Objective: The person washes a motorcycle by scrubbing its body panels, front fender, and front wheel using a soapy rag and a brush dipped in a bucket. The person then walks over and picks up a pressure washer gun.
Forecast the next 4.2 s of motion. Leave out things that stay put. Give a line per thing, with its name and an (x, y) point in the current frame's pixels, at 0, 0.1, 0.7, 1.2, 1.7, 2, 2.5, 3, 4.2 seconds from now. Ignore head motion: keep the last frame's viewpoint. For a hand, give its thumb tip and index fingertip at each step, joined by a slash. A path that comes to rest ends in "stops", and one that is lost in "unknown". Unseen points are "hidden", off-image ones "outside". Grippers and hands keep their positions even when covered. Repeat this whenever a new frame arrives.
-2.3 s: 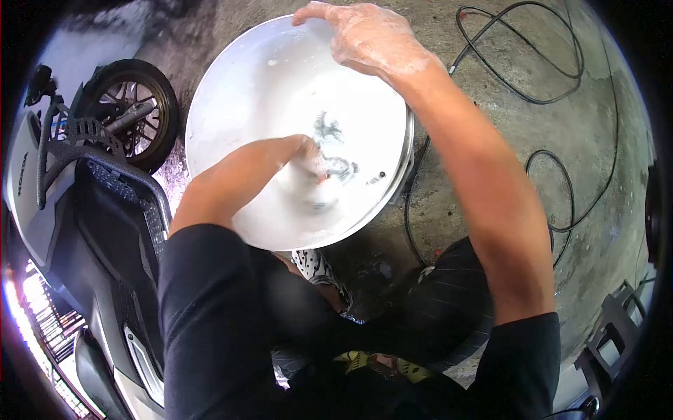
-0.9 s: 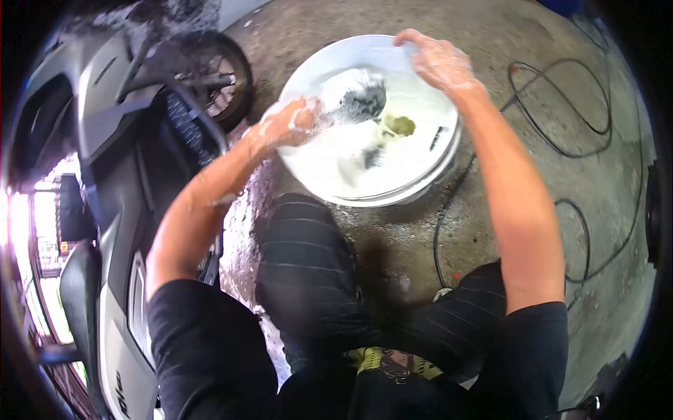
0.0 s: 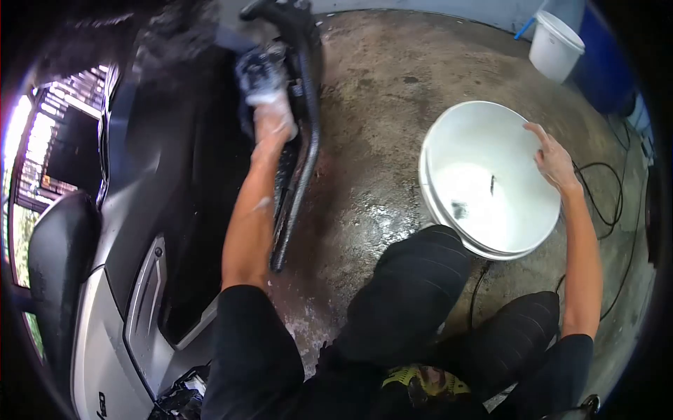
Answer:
white plastic bucket: (490, 181) (489, 182) (476, 182) (473, 185) (475, 189) (477, 185) (483, 183) (485, 183) (488, 186)
gray soapy rag: (261, 76) (259, 72) (270, 163) (266, 181) (260, 192) (247, 244) (471, 138) (472, 216) (503, 108)
left hand: (275, 87)/(267, 83) (270, 74)/(252, 65) (263, 183)/(254, 161) (260, 222)/(250, 204) (262, 198)/(251, 182) (250, 255)/(237, 227) (468, 156)/(452, 122) (464, 217)/(462, 203) (476, 97)/(472, 113)
right hand: (542, 153)/(529, 127) (540, 150)/(522, 120) (492, 118)/(490, 108) (498, 119)/(501, 111) (496, 122)/(499, 113) (500, 120)/(500, 114) (514, 123)/(507, 111) (525, 135)/(513, 124) (499, 52)/(494, 54)

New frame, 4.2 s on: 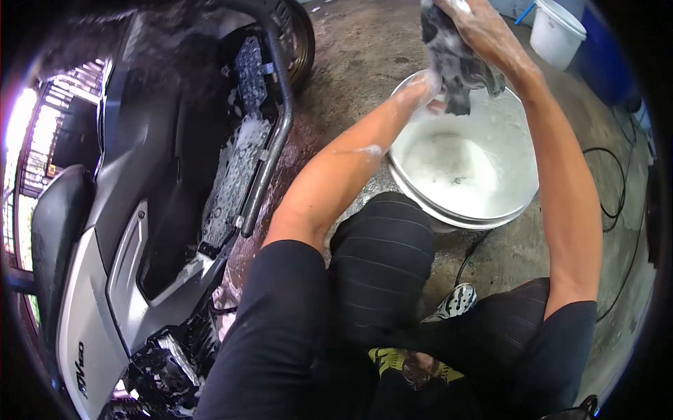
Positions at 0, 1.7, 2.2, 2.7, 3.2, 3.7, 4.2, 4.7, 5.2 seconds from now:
white plastic bucket: (465, 155) hidden (458, 154) (448, 149) (442, 148) (458, 153) (460, 149) (470, 182) (474, 14)
gray soapy rag: (454, 58) hidden (240, 310) (238, 302) (235, 294) (233, 287) (209, 167) outside outside

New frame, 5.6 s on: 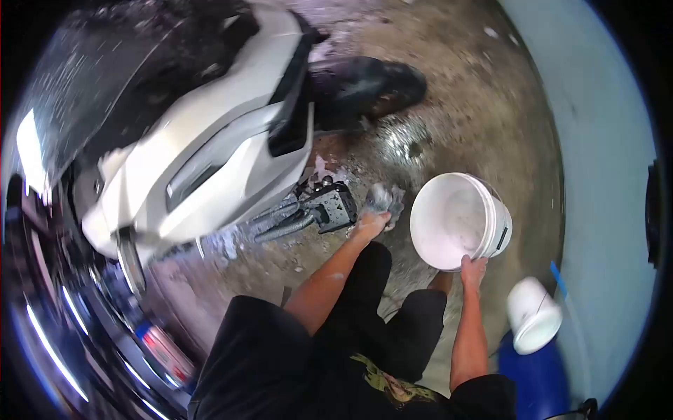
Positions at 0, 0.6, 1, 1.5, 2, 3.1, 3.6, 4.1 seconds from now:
white plastic bucket: (460, 222) (373, 184) (376, 203) stops
gray soapy rag: (383, 203) (375, 206) (371, 208) (356, 162) (326, 189) (307, 185) (309, 192) (285, 204)
left hand: (386, 214)/(379, 215) (364, 232)/(362, 232) (373, 215)/(366, 213) (351, 172)/(348, 164) (329, 173)/(323, 171) (299, 169)/(294, 184) (301, 180)/(296, 190) (291, 208)/(279, 213)
right hand: (467, 257)/(480, 259) (400, 191)/(408, 181) (406, 204)/(408, 193) (426, 87)/(433, 85) (410, 66)/(385, 57) (394, 68)/(375, 60) stops

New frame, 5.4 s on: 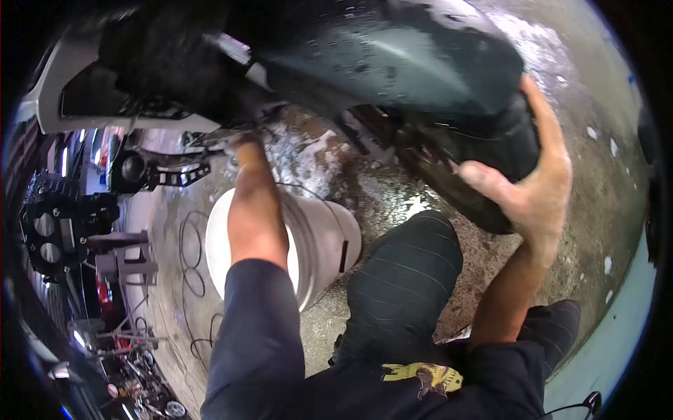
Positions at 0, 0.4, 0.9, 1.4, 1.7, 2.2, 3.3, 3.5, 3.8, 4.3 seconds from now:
gray soapy rag: (240, 136) (286, 148) (334, 161) (342, 213) (344, 243) (295, 221) hidden hidden hidden (184, 70)
motorcycle front wheel: (463, 157) (463, 157) (463, 157) (463, 157) (463, 157) (409, 196) (405, 195) (402, 214) (417, 192) (398, 180)
left hand: (220, 115)/(228, 101) (270, 110)/(282, 95) (311, 154)/(327, 147) (328, 204)/(344, 199) (323, 236)/(339, 231) (288, 210)/(297, 208) (228, 58)/(223, 39) (237, 38)/(232, 19) (231, 24)/(228, 1) (214, 78)/(203, 48)
right hand: (475, 164)/(525, 80) (480, 159)/(526, 75) (482, 162)/(525, 76) (474, 170)/(520, 86) (474, 174)/(520, 85) (394, 241)/(474, 158) (405, 197)/(443, 101) (403, 205)/(431, 96) (406, 194)/(434, 92) (400, 206)/(437, 108)

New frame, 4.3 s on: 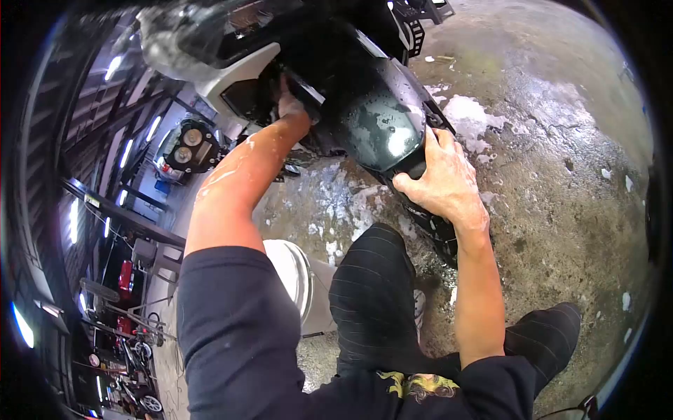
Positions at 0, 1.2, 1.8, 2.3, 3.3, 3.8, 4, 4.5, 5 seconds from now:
gray soapy rag: (289, 100) hidden (336, 138) (349, 151) (268, 214) (312, 197) (334, 152) (344, 158) (293, 206)
motorcycle front wheel: (415, 184) (417, 193) (442, 218) (443, 224) (421, 188) (438, 195) (434, 209) (447, 220) (431, 195)
right hand: (407, 177)/(429, 130) (402, 173)/(427, 125) (409, 174)/(421, 125) (405, 178)/(419, 127) (413, 197)/(438, 152) (420, 176)/(437, 134) (412, 168)/(428, 132) (415, 169)/(432, 129) (406, 201)/(411, 155)

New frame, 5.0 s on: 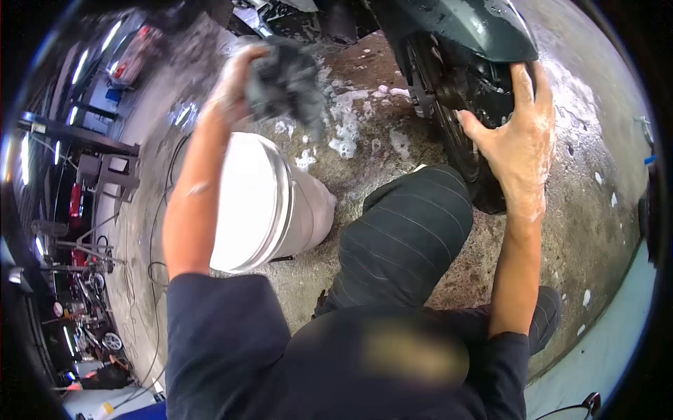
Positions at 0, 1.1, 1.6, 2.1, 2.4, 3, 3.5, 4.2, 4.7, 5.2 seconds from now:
gray soapy rag: (284, 84) (260, 181) outside outside outside (574, 36) outside (415, 19) outside outside
motorcycle front wheel: (468, 115) (489, 81) (505, 89) stops
left hand: (259, 50)/(270, 54) (267, 166)/(264, 171) outside outside outside (574, 59)/(574, 57) outside (429, 22)/(413, 6) outside outside
right hand: (476, 112)/(512, 62) (562, 81)/(578, 50) (561, 120)/(591, 84) (575, 140)/(593, 104) (569, 137)/(590, 101) (576, 102)/(588, 95) (573, 100)/(589, 92) stops

